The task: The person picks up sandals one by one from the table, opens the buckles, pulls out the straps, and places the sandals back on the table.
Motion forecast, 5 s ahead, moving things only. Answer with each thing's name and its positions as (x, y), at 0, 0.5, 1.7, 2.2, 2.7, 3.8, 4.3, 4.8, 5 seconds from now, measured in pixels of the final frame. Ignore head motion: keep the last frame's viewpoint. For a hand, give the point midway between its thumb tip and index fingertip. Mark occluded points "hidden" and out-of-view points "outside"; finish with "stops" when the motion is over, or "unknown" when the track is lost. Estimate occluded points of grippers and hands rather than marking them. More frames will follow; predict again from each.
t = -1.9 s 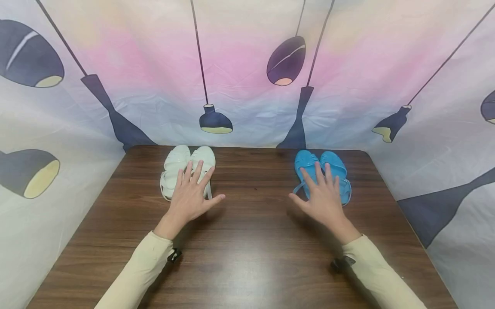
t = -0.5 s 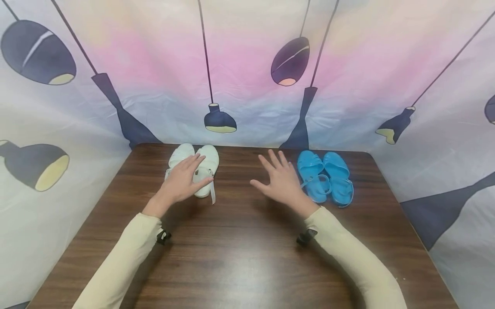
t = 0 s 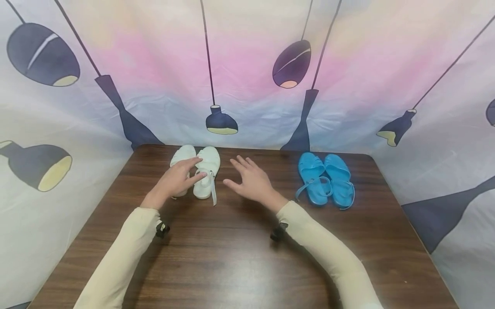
white sandal: (207, 173) (207, 173) (206, 172) (205, 172) (207, 176) (247, 186) (261, 203) (261, 212) (260, 214)
left hand: (197, 166) (195, 168) (194, 171) (197, 168) (203, 164) (237, 175) (249, 192) (250, 205) (250, 209)
right hand: (221, 171) (208, 171) (203, 175) (204, 178) (210, 173) (249, 178) (262, 193) (264, 207) (263, 212)

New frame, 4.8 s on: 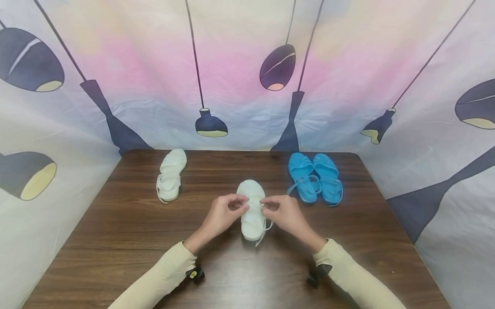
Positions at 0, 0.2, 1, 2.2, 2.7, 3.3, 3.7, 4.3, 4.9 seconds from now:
left hand: (242, 205) (242, 209) (243, 215) (259, 220) (256, 225) stops
right hand: (255, 207) (255, 212) (255, 216) (262, 220) (259, 224) stops

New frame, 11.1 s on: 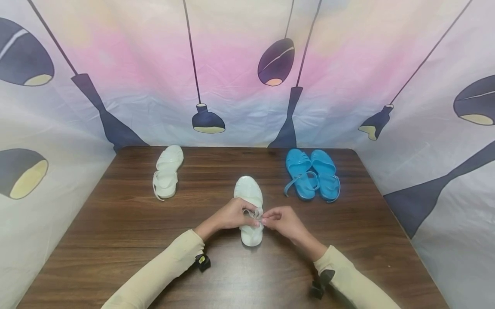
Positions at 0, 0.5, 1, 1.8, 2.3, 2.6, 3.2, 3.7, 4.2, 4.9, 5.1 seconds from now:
right hand: (256, 222) (256, 224) (255, 225) (256, 225) (256, 224) (255, 221) (252, 216) (254, 215) (260, 213) (271, 228) (269, 233)

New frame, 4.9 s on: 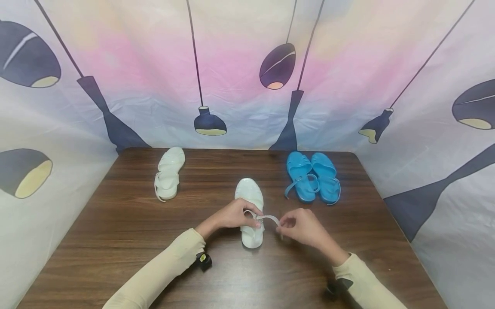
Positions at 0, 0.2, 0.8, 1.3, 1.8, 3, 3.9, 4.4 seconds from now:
left hand: (256, 222) (256, 222) (253, 216) (248, 210) (249, 216) stops
right hand: (272, 229) (270, 235) (259, 219) (251, 217) stops

